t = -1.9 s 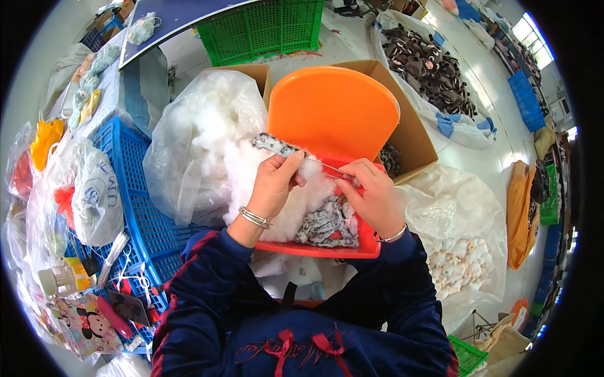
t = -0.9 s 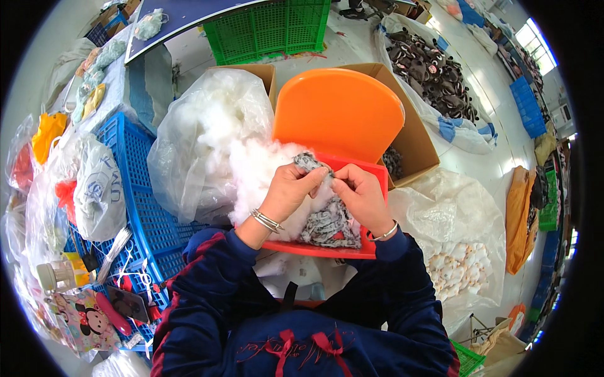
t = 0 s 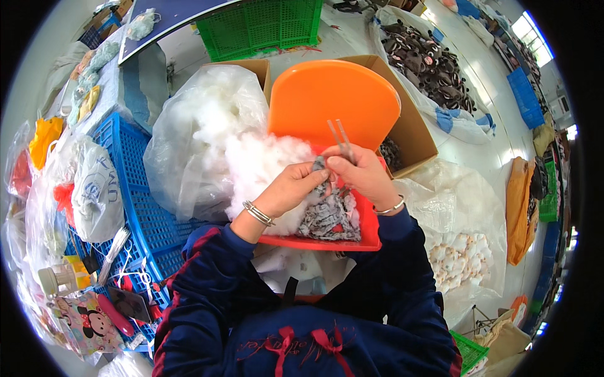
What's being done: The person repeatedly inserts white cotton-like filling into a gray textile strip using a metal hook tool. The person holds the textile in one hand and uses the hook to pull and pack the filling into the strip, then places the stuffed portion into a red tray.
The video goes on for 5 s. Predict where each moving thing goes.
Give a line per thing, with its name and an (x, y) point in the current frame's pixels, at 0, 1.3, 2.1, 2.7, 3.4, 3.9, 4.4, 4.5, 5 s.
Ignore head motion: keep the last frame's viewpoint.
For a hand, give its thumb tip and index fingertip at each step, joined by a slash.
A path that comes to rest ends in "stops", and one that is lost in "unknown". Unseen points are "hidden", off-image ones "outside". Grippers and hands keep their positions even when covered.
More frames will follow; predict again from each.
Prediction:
metal tweezers: (342, 141) (476, 127) (335, 195) (347, 190) (349, 167) (325, 169) stops
gray spotted fabric strip: (321, 165) (434, 132) hidden hidden hidden hidden hidden hidden hidden
gray spotted fabric strip: hidden hidden hidden hidden (315, 152) (291, 128) (293, 134) stops
left hand: (325, 171)/(332, 180) (324, 181)/(325, 194) (310, 169)/(310, 177) (315, 178)/(317, 184) (283, 154)/(294, 164) (294, 155)/(298, 156) (299, 160)/(296, 165) (300, 161)/(297, 165) (299, 163)/(304, 161)
right hand: (332, 163)/(332, 166) (458, 123)/(454, 124) (340, 206)/(345, 200) (341, 201)/(344, 199) (354, 182)/(353, 181) (338, 181)/(336, 176) (338, 182)/(338, 177) stops

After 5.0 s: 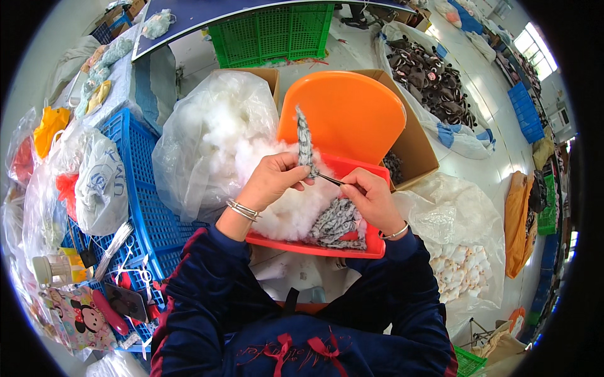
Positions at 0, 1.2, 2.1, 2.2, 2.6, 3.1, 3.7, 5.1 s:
metal tweezers: (333, 180) (329, 176) (325, 180) (325, 177) (324, 174) (331, 179) (358, 164) (340, 177)
gray spotted fabric strip: (305, 142) (295, 140) (303, 145) (304, 142) (301, 138) (304, 140) (272, 131) (322, 188)
left hand: (307, 169)/(312, 168) (302, 166)/(304, 174) (318, 171)/(314, 182) (314, 166)/(312, 177) (308, 159)/(311, 170) (320, 165)/(317, 181) (301, 143)/(299, 157) (313, 204)/(304, 202)
right hand: (344, 189)/(346, 187) (338, 186)/(339, 185) (329, 187)/(330, 189) (329, 185)/(330, 188) (329, 184)/(335, 188) (335, 191)/(339, 195) (362, 180)/(365, 182) (335, 190)/(342, 188)

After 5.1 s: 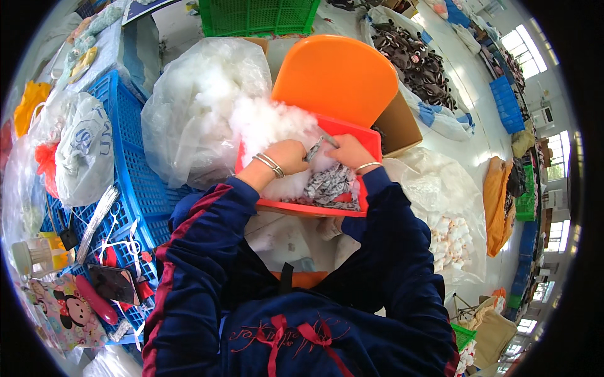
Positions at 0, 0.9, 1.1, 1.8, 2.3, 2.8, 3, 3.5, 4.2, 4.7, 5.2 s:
metal tweezers: (330, 140) (358, 131) (368, 122) (350, 136) (346, 143) (345, 145) (344, 144) (343, 142) (343, 136) (359, 127) (374, 118)
gray spotted fabric strip: (313, 150) (323, 126) (315, 120) (315, 119) (302, 106) (300, 102) (307, 99) (309, 98) (316, 119) (322, 125) (319, 118)
small tuft of white stuffing: hidden (339, 149) (340, 145) (336, 150) (329, 131) (330, 139) (327, 143) (331, 142) (332, 148) (332, 152) hidden
left hand: (305, 166)/(295, 164) (330, 153)/(322, 162) (326, 147)/(318, 157) (325, 144)/(322, 153) (313, 120)/(315, 130) (314, 119)/(312, 133) (319, 120)/(318, 135) (324, 119)/(320, 139) (331, 128)/(324, 148) (333, 131)/(325, 147) (326, 126)/(331, 134)
right hand: (326, 153)/(332, 152) (349, 147)/(342, 136) (354, 142)/(355, 141) (345, 155)/(345, 143) (356, 150)/(358, 141) (359, 153)/(363, 152) (355, 152)/(359, 152) (351, 150)/(353, 151) (342, 147)/(341, 149) (341, 148)/(341, 150) (358, 138)/(356, 138)

